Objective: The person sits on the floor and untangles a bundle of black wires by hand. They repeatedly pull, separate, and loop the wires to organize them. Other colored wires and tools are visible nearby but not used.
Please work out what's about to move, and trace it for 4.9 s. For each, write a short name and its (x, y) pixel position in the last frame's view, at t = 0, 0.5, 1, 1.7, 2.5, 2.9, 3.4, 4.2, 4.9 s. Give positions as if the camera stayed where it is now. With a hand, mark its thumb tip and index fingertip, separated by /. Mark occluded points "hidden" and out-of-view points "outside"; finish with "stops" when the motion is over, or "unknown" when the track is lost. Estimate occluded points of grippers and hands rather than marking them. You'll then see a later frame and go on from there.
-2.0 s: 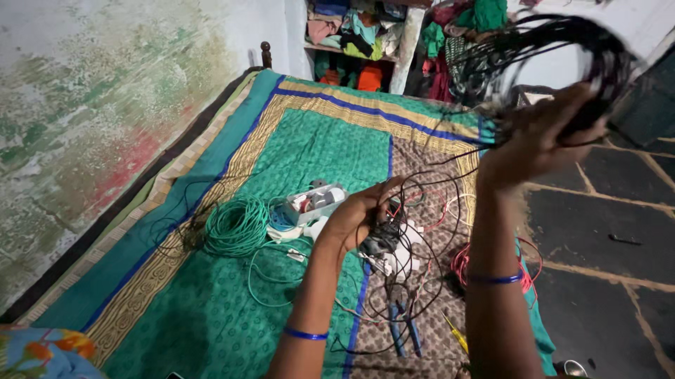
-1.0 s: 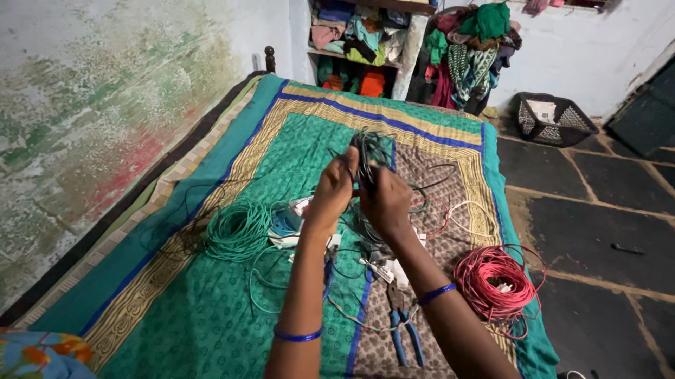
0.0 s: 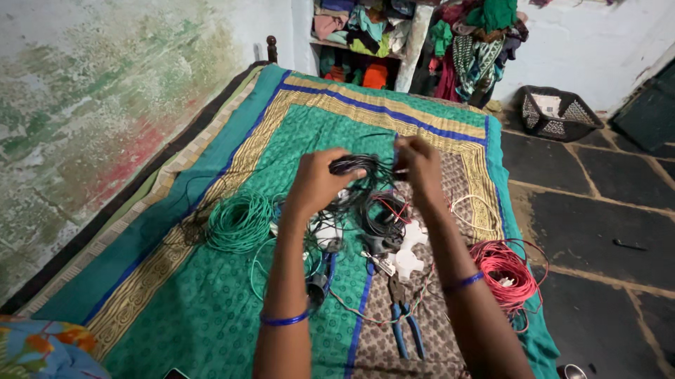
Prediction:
coiled bundle of black wire: (356, 181) (175, 104) (346, 174) (411, 125) (552, 109) (404, 141) (414, 194) (536, 106) (420, 180)
left hand: (361, 172)/(352, 164) (148, 95)/(148, 117) (356, 171)/(350, 152) (355, 141)/(366, 140) (360, 157)/(360, 153) (425, 135)/(430, 129) (307, 68)/(307, 63) (420, 192)/(420, 188) (411, 148)/(403, 144)
right hand: (398, 149)/(394, 152) (433, 186)/(447, 195) (348, 186)/(361, 125) (459, 109)/(454, 117) (564, 102)/(555, 104) (439, 131)/(424, 136) (424, 191)/(424, 188) (505, 113)/(525, 106) (421, 156)/(428, 173)

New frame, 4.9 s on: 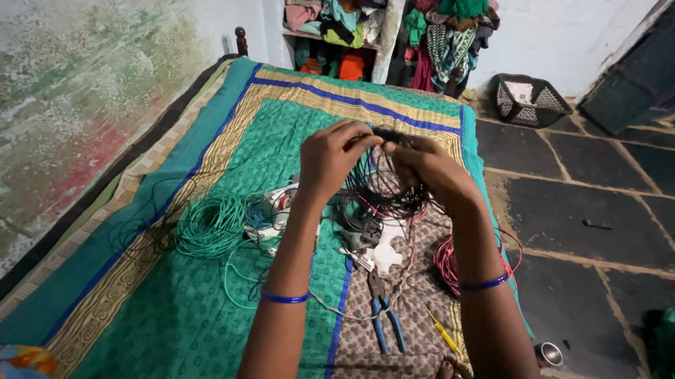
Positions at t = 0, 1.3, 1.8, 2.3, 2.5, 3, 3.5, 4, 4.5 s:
coiled bundle of black wire: (388, 174) (470, 124) (548, 102) (445, 118) (482, 104) (381, 160) (443, 123) (565, 88) (564, 87)
left hand: (378, 140)/(370, 137) (311, 146)/(321, 156) (171, 163)/(169, 163) (378, 172)/(387, 156) (399, 206)/(397, 208) (346, 143)/(354, 132) (319, 159)/(313, 149) (272, 187)/(269, 184) (233, 221)/(230, 219)
right hand: (388, 149)/(396, 165) (539, 97)/(528, 112) (616, 111)/(611, 127) (544, 83)/(497, 98) (552, 85)/(520, 94) (375, 157)/(372, 139) (529, 90)/(496, 115) (644, 105)/(625, 112) (647, 102)/(623, 111)

